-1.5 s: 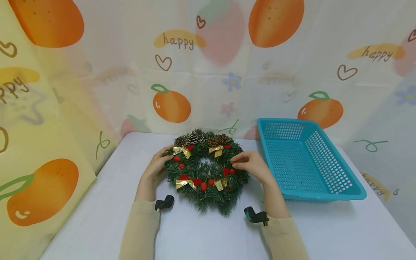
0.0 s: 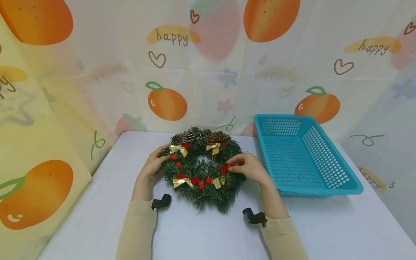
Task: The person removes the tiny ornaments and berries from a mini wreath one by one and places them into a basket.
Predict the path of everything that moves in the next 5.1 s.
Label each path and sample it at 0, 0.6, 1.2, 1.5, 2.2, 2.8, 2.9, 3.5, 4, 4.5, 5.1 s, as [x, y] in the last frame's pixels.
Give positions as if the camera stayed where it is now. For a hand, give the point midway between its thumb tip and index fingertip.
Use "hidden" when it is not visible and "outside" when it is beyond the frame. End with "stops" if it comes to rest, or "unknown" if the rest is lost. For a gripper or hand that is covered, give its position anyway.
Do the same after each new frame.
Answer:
small red berry: [229, 166] [245, 148] [271, 144] [276, 150] [273, 156] stops
right hand: [224, 166] [239, 147] [267, 141] [270, 148] [270, 160] [269, 156] [269, 154] [270, 147] [266, 137] [234, 143] [206, 159]

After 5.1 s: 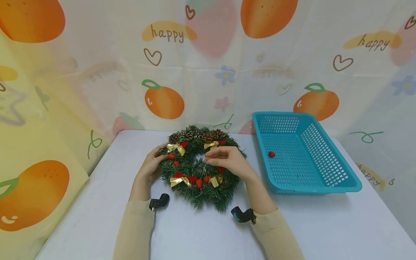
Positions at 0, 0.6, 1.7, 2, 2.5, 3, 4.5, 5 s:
small red berry: [207, 179] [207, 179] [208, 181] [208, 181] [208, 179] [209, 171] [242, 142] [265, 141]
right hand: [204, 158] [204, 172] [204, 180] [203, 181] [203, 179] [204, 171] [238, 142] [260, 140]

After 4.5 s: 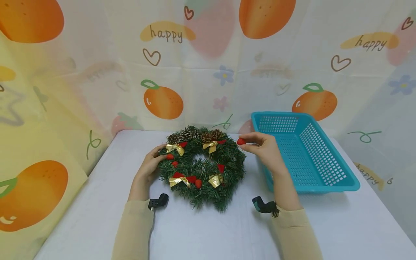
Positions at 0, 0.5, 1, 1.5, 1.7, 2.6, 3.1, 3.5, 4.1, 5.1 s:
small red berry: [241, 142] [263, 140] [277, 145] [280, 147] [296, 155] stops
right hand: [236, 142] [258, 139] [272, 143] [276, 145] [276, 145] [273, 144] [264, 141] [254, 139] [224, 146] [196, 174]

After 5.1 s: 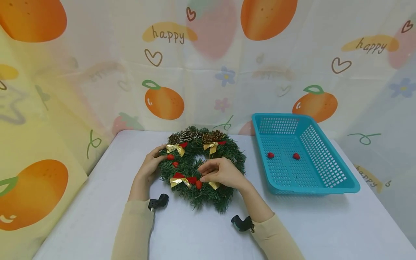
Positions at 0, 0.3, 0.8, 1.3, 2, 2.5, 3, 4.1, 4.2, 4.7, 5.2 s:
small red berry: [198, 185] [198, 185] [199, 185] [199, 185] [199, 183] [201, 176] [208, 166] [264, 138] [270, 138] [284, 145] [280, 155]
right hand: [196, 174] [195, 178] [194, 184] [194, 185] [193, 183] [196, 177] [204, 164] [259, 138] [265, 137] [278, 143] [277, 152]

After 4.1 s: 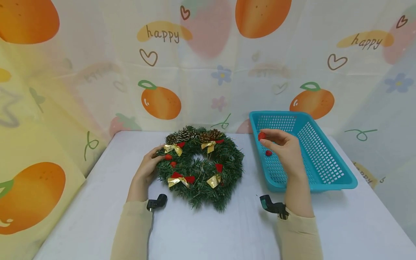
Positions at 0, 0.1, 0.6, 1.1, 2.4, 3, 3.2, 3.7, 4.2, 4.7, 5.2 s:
small red berry: [261, 136] [268, 135] [281, 142] [278, 153] [269, 168] stops
right hand: [256, 136] [263, 135] [275, 141] [274, 149] [273, 141] [249, 134] [233, 135] [195, 142] [173, 152] [170, 159] [169, 162]

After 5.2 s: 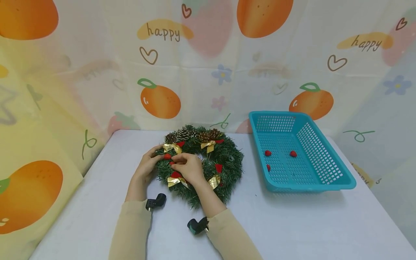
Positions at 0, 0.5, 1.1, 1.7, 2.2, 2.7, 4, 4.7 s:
small red berry: [172, 164] [173, 164] [173, 163] [174, 160] [180, 152] [195, 142] [284, 145] [273, 160]
right hand: [168, 162] [168, 163] [169, 162] [171, 157] [176, 150] [192, 140] [281, 140] [287, 146]

